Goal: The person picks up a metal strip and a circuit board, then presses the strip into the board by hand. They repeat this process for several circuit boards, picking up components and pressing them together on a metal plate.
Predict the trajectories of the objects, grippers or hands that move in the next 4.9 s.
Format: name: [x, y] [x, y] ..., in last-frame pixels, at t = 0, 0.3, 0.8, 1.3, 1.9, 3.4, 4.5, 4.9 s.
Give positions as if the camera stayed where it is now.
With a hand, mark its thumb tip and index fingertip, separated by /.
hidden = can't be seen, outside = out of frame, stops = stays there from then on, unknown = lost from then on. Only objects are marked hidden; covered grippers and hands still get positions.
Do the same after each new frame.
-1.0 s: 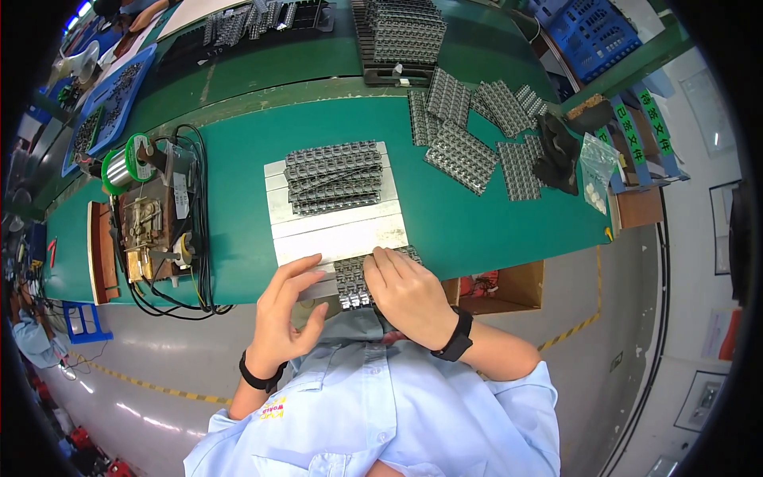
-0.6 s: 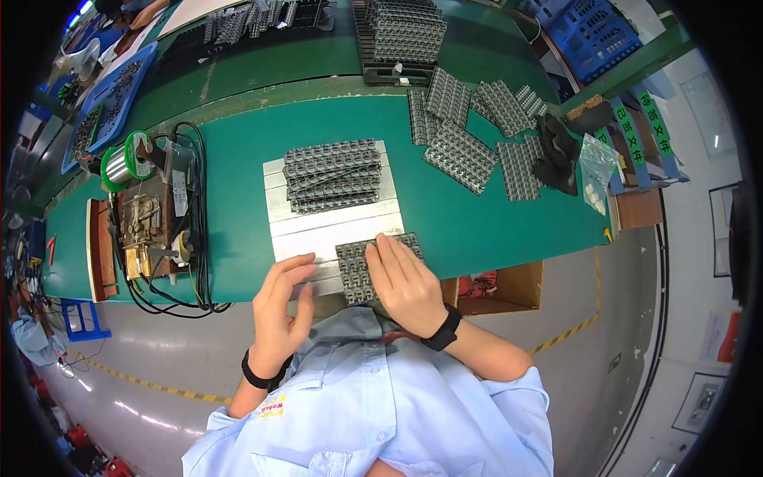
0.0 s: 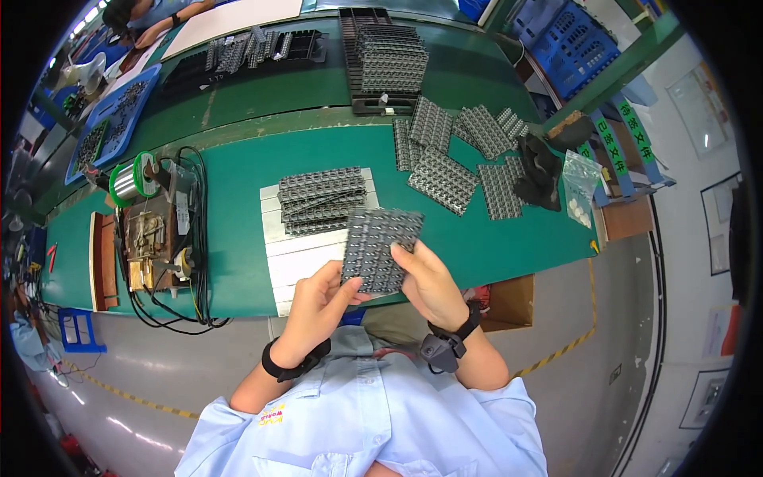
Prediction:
dark circuit board panel: [381, 250] [367, 253] [233, 239] [249, 245] [352, 256] [354, 261] [343, 273] [355, 249]
left hand: [360, 285]/[363, 271] [346, 288]/[339, 283] [251, 281]/[242, 298] [255, 288]/[251, 293] [303, 280]/[309, 259] [342, 287]/[331, 251] [332, 273]/[331, 257] [340, 261]/[339, 238]
right hand: [395, 246]/[381, 232] [387, 252]/[381, 244] [384, 257]/[383, 250] [389, 272]/[385, 267] [489, 297]/[490, 279] [354, 272]/[358, 239] [351, 269]/[349, 261] [364, 250]/[362, 239]

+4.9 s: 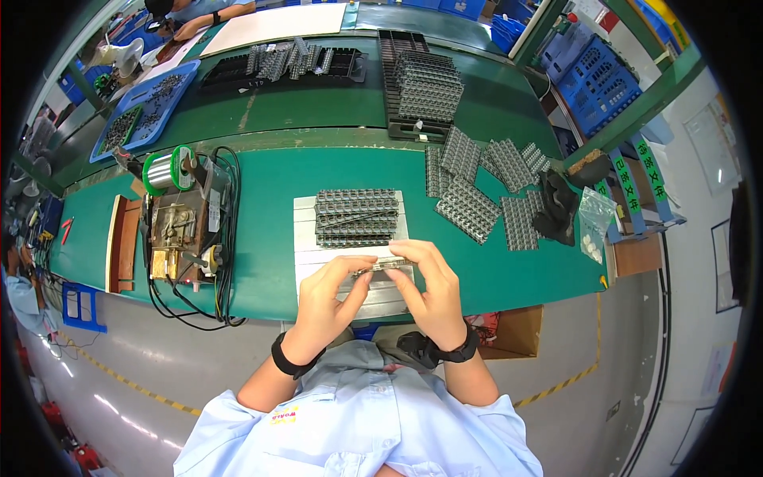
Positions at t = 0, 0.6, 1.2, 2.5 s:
dark circuit board panel: [381, 266] [379, 266] [381, 265] [390, 314]
left hand: [366, 276]/[368, 254] [370, 266]/[371, 251] [367, 263]/[365, 246] [308, 268]/[290, 250]
right hand: [391, 268]/[390, 258] [387, 265]/[387, 255] [388, 267]/[387, 249] [389, 307]/[383, 291]

